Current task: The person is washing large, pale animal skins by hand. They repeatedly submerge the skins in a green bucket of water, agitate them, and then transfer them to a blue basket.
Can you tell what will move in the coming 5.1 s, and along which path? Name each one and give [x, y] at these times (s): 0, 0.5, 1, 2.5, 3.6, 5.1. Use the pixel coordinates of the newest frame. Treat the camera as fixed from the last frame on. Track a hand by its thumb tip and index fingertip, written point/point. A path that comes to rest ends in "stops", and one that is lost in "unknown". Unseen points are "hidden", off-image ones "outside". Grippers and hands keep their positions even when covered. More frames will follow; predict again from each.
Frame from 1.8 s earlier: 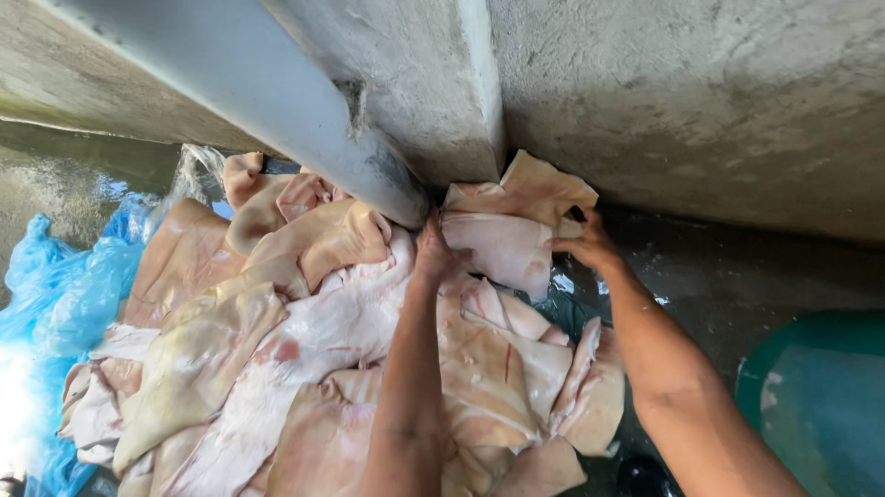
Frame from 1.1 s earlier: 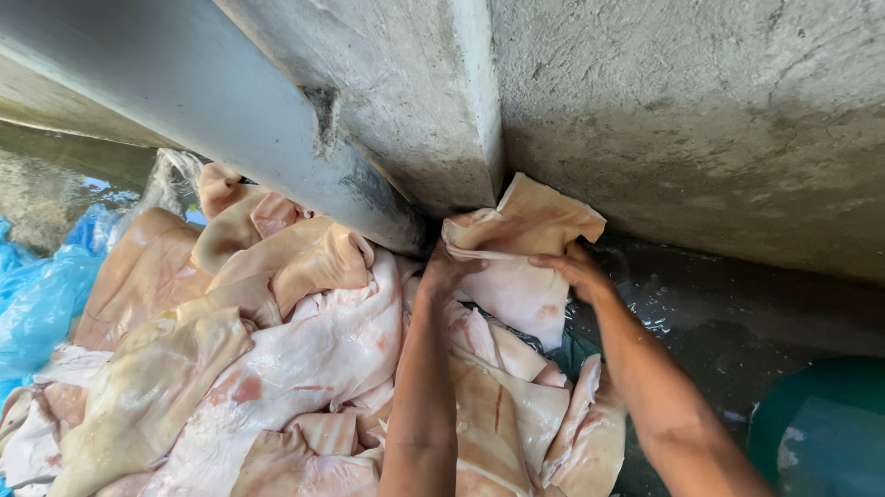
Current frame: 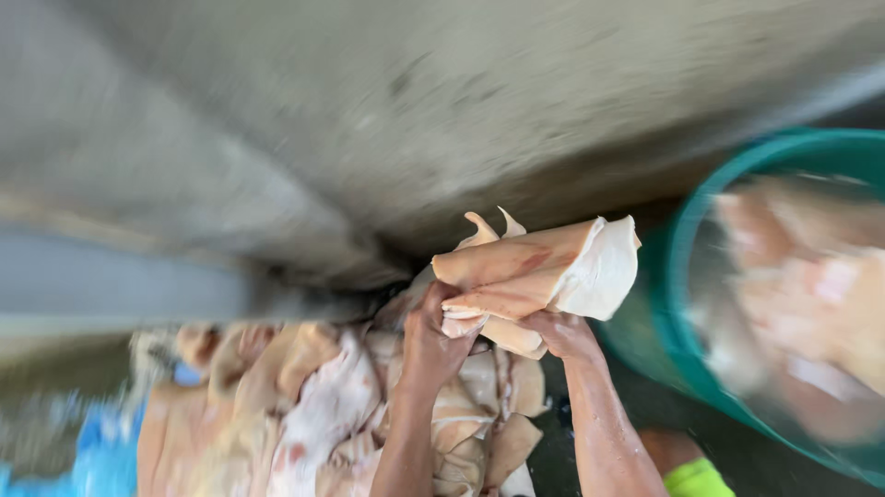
folded bunch of pale animal skins: [532, 280] outside outside stops
stack of pinkish animal skins: hidden hidden hidden outside [465, 441] [439, 427]
left hand: [487, 313]/[461, 296] outside [721, 275]/[708, 233] outside [449, 449]/[442, 445] [445, 428]/[443, 421]
right hand: [525, 323]/[541, 282] [879, 302]/[865, 296] [792, 288]/[804, 240] outside/[384, 473] [453, 372]/[459, 340] [451, 395]/[426, 364]

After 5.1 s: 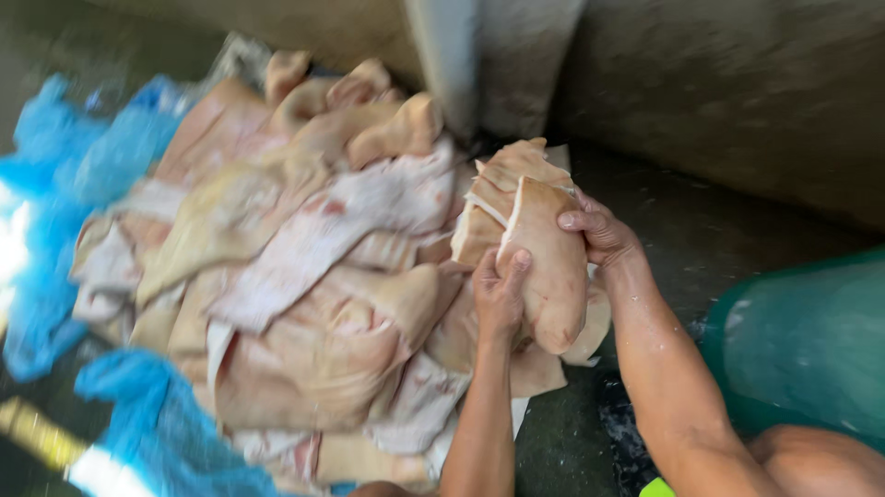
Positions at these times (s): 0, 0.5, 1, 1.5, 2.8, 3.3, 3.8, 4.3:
stack of pinkish animal skins: [532, 242] outside outside outside hidden hidden hidden hidden
bunch of small tan and white skin pieces: [542, 184] [542, 184] [542, 184] [542, 184] [536, 177] [571, 203] [567, 261] [528, 290]
left hand: [524, 257]/[521, 253] outside outside [775, 283]/[738, 236] [519, 237]/[498, 208] [545, 238]/[501, 219] [558, 250]/[556, 241] [513, 295]/[513, 281]
right hand: [564, 222]/[540, 183] outside outside [867, 239]/[870, 211] [530, 208]/[527, 164] [576, 202]/[568, 196] [609, 266]/[611, 223] [625, 343]/[614, 314]

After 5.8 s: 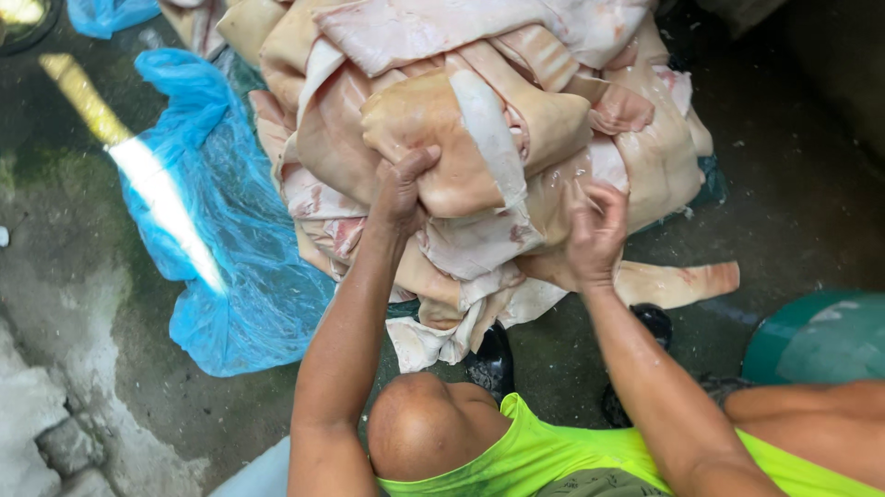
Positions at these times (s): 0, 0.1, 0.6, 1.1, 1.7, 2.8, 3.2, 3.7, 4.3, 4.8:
bunch of small tan and white skin pieces: [445, 145] [450, 151] [488, 141] [519, 148] [473, 168] outside hidden outside outside outside
narrow strip of animal skin: [675, 282] [692, 281] [664, 276] [572, 187] [486, 178] outside hidden hidden outside hidden
left hand: [434, 154]/[440, 133] [438, 156]/[441, 128] [475, 150]/[481, 122] [499, 161]/[506, 136] [513, 220]/[509, 192] outside unknown
right hand: [576, 204]/[588, 192] [606, 252]/[638, 217] [658, 279]/[653, 256] [547, 167]/[546, 132] [500, 151]/[511, 150] outside unknown

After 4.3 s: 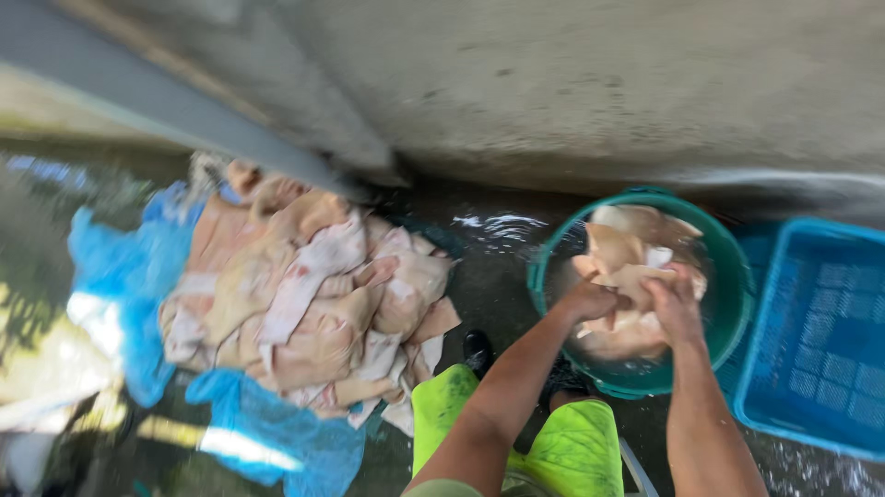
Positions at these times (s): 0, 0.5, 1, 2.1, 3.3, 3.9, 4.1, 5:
bunch of small tan and white skin pieces: [633, 269] [639, 293] [631, 290] [636, 278] [618, 270] [625, 272] stops
left hand: [633, 302]/[635, 307] [641, 308]/[617, 278] [613, 330]/[606, 286] [599, 321]/[589, 311] [578, 312]/[571, 311] [586, 300]/[576, 293] [593, 298]/[586, 293] [587, 295]/[579, 294]
right hand: [646, 278]/[662, 263] [679, 294]/[692, 286] [631, 318]/[664, 286] [669, 314]/[686, 291] [674, 306]/[694, 279] [675, 311]/[685, 292] [686, 300]/[683, 287] [691, 303]/[687, 288]

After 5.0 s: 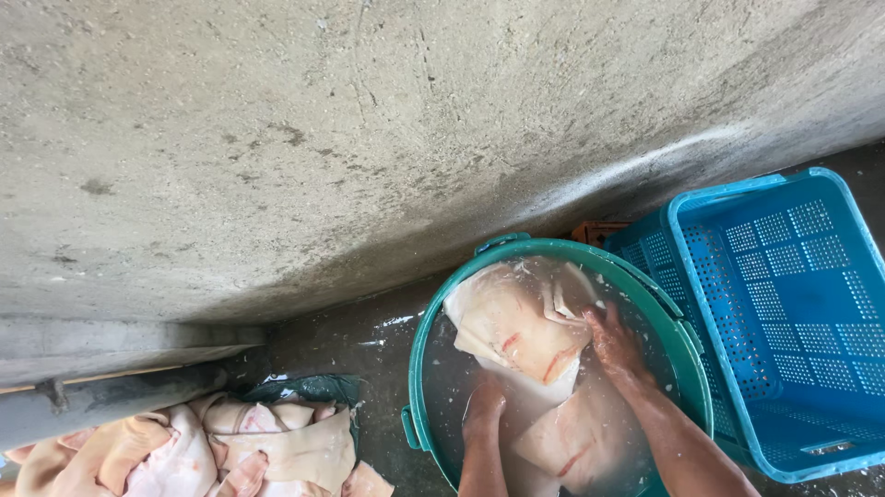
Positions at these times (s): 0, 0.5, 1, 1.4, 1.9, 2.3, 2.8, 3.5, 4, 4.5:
animal skin piece with white underside: hidden hidden hidden hidden [528, 354] [499, 369] [509, 411] [530, 383] [520, 383] [518, 377]
left hand: [492, 375]/[488, 375] [498, 384]/[490, 372] [509, 371]/[462, 335] [536, 384]/[494, 350] [544, 384]/[516, 370] [494, 367]/[476, 332] [489, 356]/[484, 333] [508, 377]/[465, 346] [503, 373]/[469, 342] [500, 397]/[496, 356]
right hand: [598, 328]/[585, 313] [592, 318]/[586, 302] [553, 382]/[546, 365] [526, 334]/[533, 293] [551, 312]/[547, 298] [520, 357]/[526, 342] [514, 390]/[495, 364] [565, 293]/[571, 286] [525, 347]/[524, 314] [513, 370]/[501, 337]

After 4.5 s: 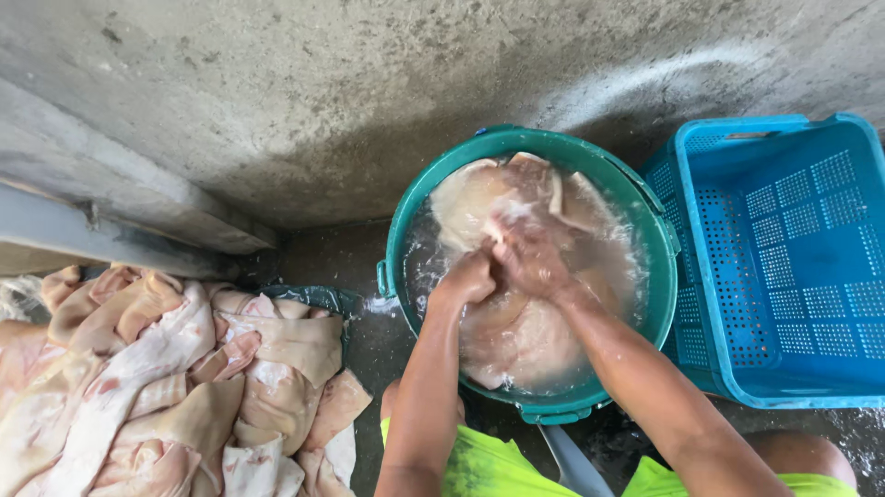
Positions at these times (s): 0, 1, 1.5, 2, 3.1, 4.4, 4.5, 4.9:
animal skin piece with white underside: [509, 262] [587, 162] [523, 267] [518, 283] [508, 281] [576, 276] [608, 267] [822, 265]
left hand: [489, 279]/[493, 245] [467, 209]/[505, 208] [509, 262]/[494, 239] [491, 259]/[483, 228] [513, 240]/[510, 231] [570, 256]/[532, 218] [618, 265]/[597, 229] [815, 262]/[804, 194]
right hand: [504, 247]/[499, 220] [564, 223]/[562, 199] [530, 229]/[555, 202] [506, 268]/[498, 235] [556, 215]/[570, 205] [577, 261]/[575, 238] [627, 262]/[616, 248] [830, 260]/[831, 257]

